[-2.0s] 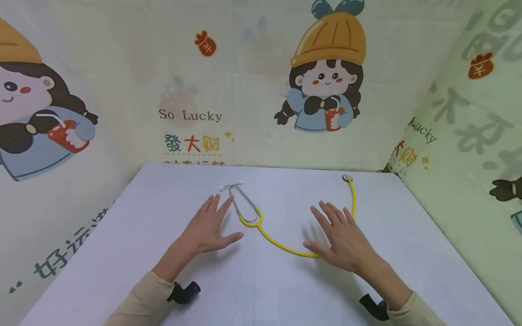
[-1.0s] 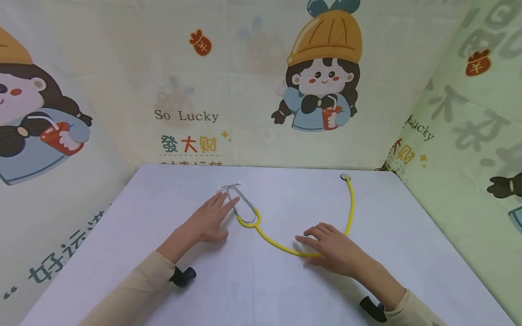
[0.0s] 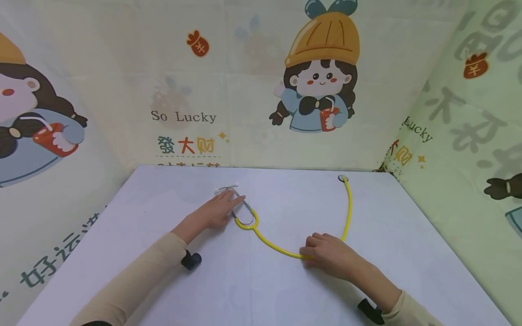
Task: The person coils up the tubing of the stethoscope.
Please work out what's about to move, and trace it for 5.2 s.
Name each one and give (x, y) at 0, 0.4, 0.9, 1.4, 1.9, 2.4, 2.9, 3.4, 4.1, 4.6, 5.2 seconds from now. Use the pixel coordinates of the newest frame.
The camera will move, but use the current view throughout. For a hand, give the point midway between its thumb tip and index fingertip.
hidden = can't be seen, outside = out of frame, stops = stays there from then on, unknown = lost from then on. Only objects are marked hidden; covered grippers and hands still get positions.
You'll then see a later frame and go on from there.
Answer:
yellow stethoscope: (273, 247) (273, 248) (273, 247) (273, 247) (273, 247) (273, 246) (281, 235) (286, 223) (287, 221) (287, 222) (276, 229)
left hand: (234, 208) (236, 207) (236, 205) (235, 206) (232, 206) (226, 210) (229, 211) (234, 212) (241, 213) (246, 214) (251, 222)
right hand: (305, 265) (306, 265) (306, 264) (306, 264) (307, 263) (307, 262) (310, 261) (317, 253) (306, 261) (295, 264) (272, 262)

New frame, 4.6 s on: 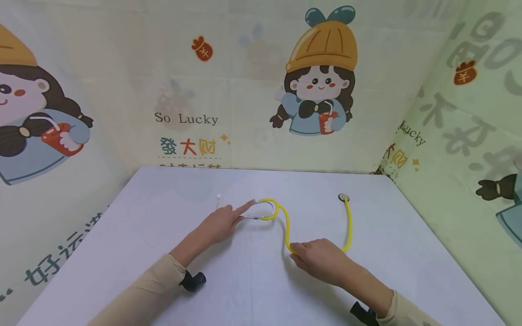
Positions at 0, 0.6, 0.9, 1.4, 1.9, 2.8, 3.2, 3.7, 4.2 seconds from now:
yellow stethoscope: (288, 221) (278, 227) (276, 230) (274, 238) (294, 248) (302, 250) (302, 243) (298, 228) (286, 213)
left hand: (247, 214) (252, 222) (256, 229) (259, 246) (273, 254) (284, 259) (279, 249) (279, 237) (272, 225)
right hand: (296, 261) (275, 259) (264, 254) (258, 245) (259, 221) (277, 219) (279, 223) (276, 239) (273, 243)

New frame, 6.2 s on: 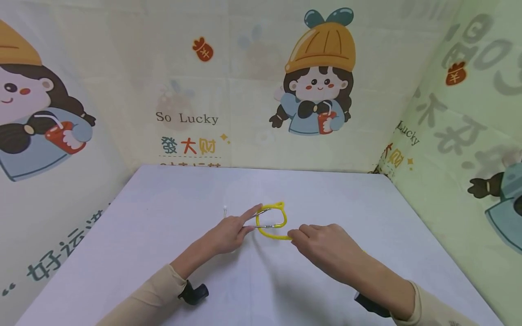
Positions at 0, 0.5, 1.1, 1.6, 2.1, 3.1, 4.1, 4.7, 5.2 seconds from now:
yellow stethoscope: (271, 218) (277, 226) (284, 232) (286, 233) (285, 231) (282, 231) (279, 218) (274, 211) (268, 212)
left hand: (257, 221) (263, 229) (269, 237) (272, 238) (271, 235) (268, 234) (265, 221) (260, 215) (257, 216)
right hand: (296, 246) (294, 220) (293, 205) (289, 203) (286, 214) (280, 226) (275, 229) (277, 238) (281, 247)

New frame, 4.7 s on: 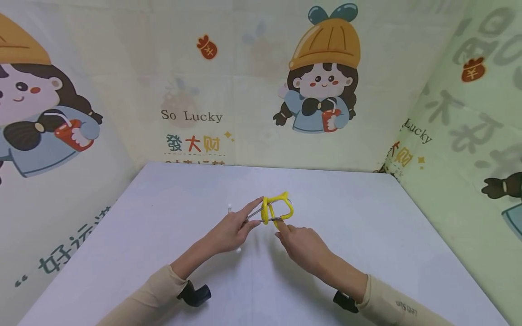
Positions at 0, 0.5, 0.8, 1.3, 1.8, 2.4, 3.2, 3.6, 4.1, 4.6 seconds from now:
yellow stethoscope: (275, 209) (270, 210) (273, 217) (273, 225) (274, 235) (280, 241) (284, 239) (282, 228) (278, 222) (273, 213)
left hand: (261, 213) (258, 214) (262, 220) (265, 227) (269, 236) (272, 242) (273, 242) (270, 235) (267, 225) (262, 217)
right hand: (278, 236) (282, 245) (291, 249) (291, 247) (286, 242) (286, 234) (289, 224) (293, 223) (282, 232) (276, 231)

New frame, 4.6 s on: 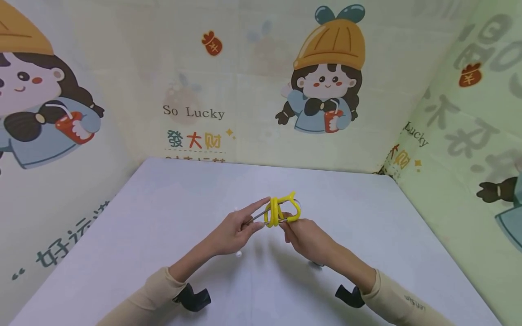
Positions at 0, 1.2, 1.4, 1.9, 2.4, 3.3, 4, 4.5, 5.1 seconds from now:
right hand: (279, 229) (284, 237) (283, 240) (279, 262) (275, 268) (272, 250) (276, 237) (277, 237) (280, 236)

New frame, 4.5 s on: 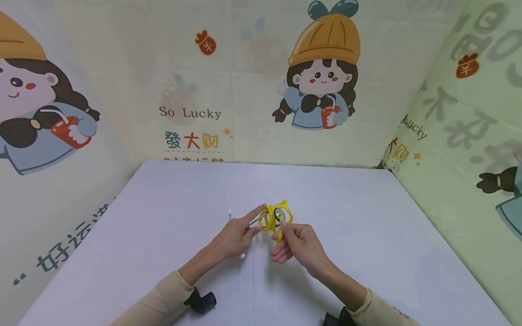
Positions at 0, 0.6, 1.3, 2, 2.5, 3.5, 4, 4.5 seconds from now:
left hand: (263, 220) (263, 220) (266, 221) (268, 224) (268, 226) (264, 229) (259, 233) (257, 232)
right hand: (275, 235) (278, 234) (282, 233) (290, 236) (296, 227) (298, 223) (298, 227) (296, 228)

